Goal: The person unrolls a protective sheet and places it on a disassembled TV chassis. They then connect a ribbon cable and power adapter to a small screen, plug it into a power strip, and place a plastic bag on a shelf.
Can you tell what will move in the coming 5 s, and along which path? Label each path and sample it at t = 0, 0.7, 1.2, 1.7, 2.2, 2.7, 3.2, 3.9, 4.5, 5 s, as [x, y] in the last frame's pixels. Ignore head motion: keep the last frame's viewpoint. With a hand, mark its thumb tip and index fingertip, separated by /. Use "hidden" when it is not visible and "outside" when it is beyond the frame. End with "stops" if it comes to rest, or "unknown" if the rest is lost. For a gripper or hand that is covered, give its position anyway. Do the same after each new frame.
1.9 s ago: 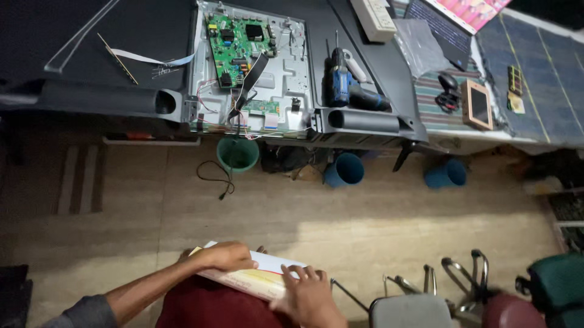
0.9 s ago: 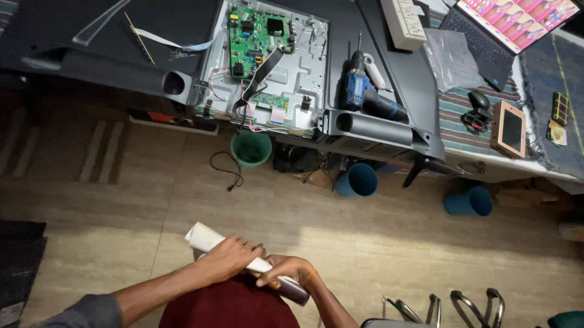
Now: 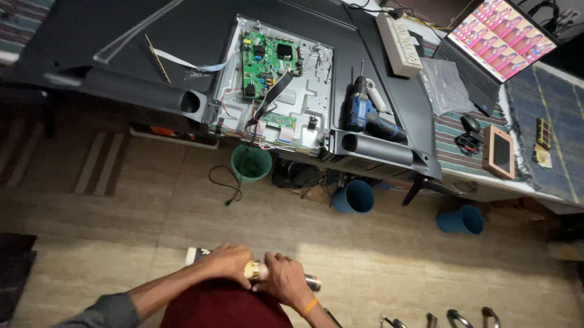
printed poster sheet with white back: [253, 271] [252, 265] [249, 263] [239, 261] [247, 249] [254, 238] [266, 218] [267, 223] [254, 256] [223, 293]
left hand: [243, 294]/[246, 276] [238, 278]/[252, 252] [239, 286]/[235, 263] [238, 274]/[238, 259] [245, 268]/[241, 245] [253, 207]/[248, 208] [258, 205]/[257, 201] [214, 205]/[183, 196] [251, 238]/[259, 237] [216, 316]/[216, 310]
right hand: [259, 284]/[271, 262] [247, 296]/[252, 277] [254, 281]/[270, 255] [256, 285]/[261, 268] [265, 260]/[272, 247] [286, 249]/[297, 220] [295, 246]/[312, 227] [328, 228]/[324, 223] [280, 267]/[292, 247] [255, 326]/[257, 326]

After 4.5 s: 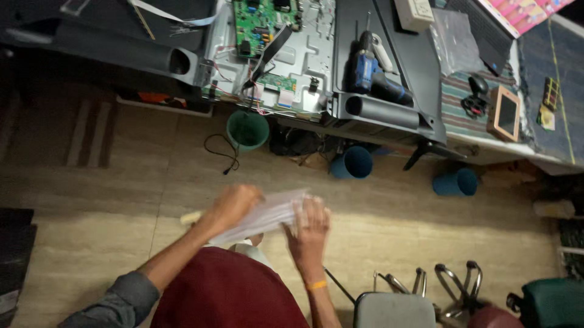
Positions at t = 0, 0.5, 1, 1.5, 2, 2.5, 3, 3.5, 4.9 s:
printed poster sheet with white back: [260, 217] [231, 252] [235, 254] [255, 247] [247, 250] [248, 259] [247, 250] [246, 247] [242, 243]
left hand: [256, 200]/[264, 199] [226, 273]/[225, 268] [220, 240]/[213, 238] [268, 251]/[258, 237] [245, 273]/[248, 254] [241, 284]/[254, 257] [237, 259]/[255, 233] [238, 253]/[254, 236] [235, 253]/[235, 231]
right hand: [286, 226]/[298, 207] [264, 280]/[266, 280] [259, 251]/[260, 264] [275, 233]/[283, 240] [258, 269]/[269, 254] [272, 281]/[270, 277] [263, 272]/[273, 253] [257, 260]/[269, 245] [253, 261]/[263, 241]

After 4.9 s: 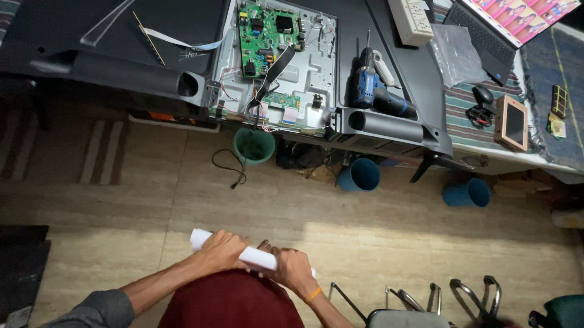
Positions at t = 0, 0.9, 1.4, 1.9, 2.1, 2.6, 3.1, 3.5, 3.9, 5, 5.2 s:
printed poster sheet with white back: [254, 257] [258, 259] [255, 253] [249, 248] [253, 251] [244, 240] [238, 227] [219, 162] [233, 158] [240, 200] [241, 201]
left hand: [247, 267]/[246, 245] [252, 273]/[258, 252] [251, 272]/[258, 246] [250, 268]/[250, 246] [253, 260]/[258, 245] [255, 261]/[254, 245] [263, 228]/[261, 218] [225, 146]/[227, 148] [253, 166]/[251, 168] [240, 164]/[235, 167] [246, 159]/[243, 166]
right hand: [264, 275]/[274, 255] [265, 278]/[278, 256] [256, 287]/[260, 268] [264, 270]/[276, 251] [259, 282]/[263, 265] [266, 260]/[275, 246] [276, 231]/[280, 205] [330, 222]/[310, 197] [300, 205]/[292, 185] [251, 263]/[254, 253] [247, 262]/[253, 253]

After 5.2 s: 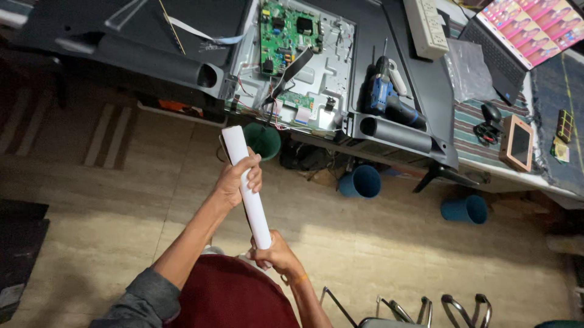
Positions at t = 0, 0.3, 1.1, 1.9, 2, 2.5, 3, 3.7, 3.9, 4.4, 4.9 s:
printed poster sheet with white back: [248, 196] [283, 190] [270, 196] [239, 199] [254, 201] [247, 214] [246, 268] [244, 260] [247, 258] [248, 262] [249, 254]
left hand: [258, 154]/[254, 161] [273, 176]/[290, 189] [257, 179]/[250, 183] [222, 179]/[218, 193] [232, 177]/[226, 190] [247, 234]/[252, 230] [237, 266]/[227, 265] [243, 278]/[249, 247] [240, 277]/[233, 265] [233, 273]/[244, 249] [242, 261]/[253, 243]
right hand: [248, 256]/[255, 248] [264, 245]/[264, 239] [274, 221]/[297, 210] [293, 202]/[305, 192] [268, 208]/[278, 190] [279, 233]/[273, 220] [273, 280]/[275, 285] [255, 249]/[249, 261] [253, 260]/[258, 251] [256, 245]/[255, 263] [253, 273]/[258, 268]

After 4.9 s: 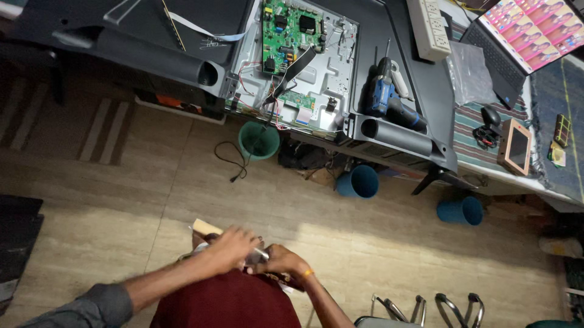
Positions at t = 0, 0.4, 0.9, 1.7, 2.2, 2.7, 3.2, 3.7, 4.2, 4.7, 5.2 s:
printed poster sheet with white back: [248, 252] [248, 254] [245, 251] [247, 255] [248, 255] [241, 248] [235, 257] [240, 235] [260, 204] [247, 197] [248, 198]
left hand: [240, 259]/[252, 242] [240, 261]/[258, 241] [240, 253]/[255, 236] [246, 269]/[254, 245] [244, 267]/[248, 252] [243, 256]/[250, 242] [242, 274]/[238, 252] [243, 244]/[242, 233] [213, 161]/[207, 146] [256, 156]/[253, 164] [261, 159]/[254, 162]
right hand: [252, 272]/[257, 266] [260, 267]/[263, 254] [246, 276]/[255, 261] [253, 275]/[263, 253] [251, 273]/[265, 241] [245, 273]/[257, 253] [246, 268]/[256, 249] [270, 245]/[274, 234] [258, 250]/[265, 252] [245, 239]/[253, 238] [239, 247]/[250, 245]

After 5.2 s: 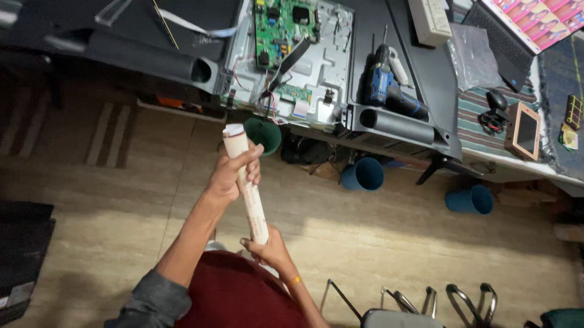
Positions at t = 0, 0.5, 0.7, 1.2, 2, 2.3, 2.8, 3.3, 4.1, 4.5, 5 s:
printed poster sheet with white back: [249, 193] [259, 173] [248, 193] [247, 185] [245, 191] [248, 204] [266, 188] [257, 196] [318, 211] [299, 203] [276, 205]
left hand: [259, 153]/[252, 156] [274, 179]/[266, 177] [281, 202]/[276, 192] [266, 154]/[258, 163] [243, 145]/[235, 154] [242, 159]/[234, 168] [249, 151]/[274, 155] [228, 150]/[266, 159] [269, 183]/[251, 174] [213, 168]/[234, 171] [247, 182]/[261, 192]
right hand: [243, 242]/[254, 240] [266, 220]/[273, 200] [330, 186]/[319, 140] [294, 191]/[298, 161] [257, 229]/[266, 225] [252, 262]/[259, 256] [281, 218]/[268, 203] [283, 210]/[275, 209] [372, 240]/[363, 232] [387, 234]/[371, 245] [280, 231]/[273, 253]

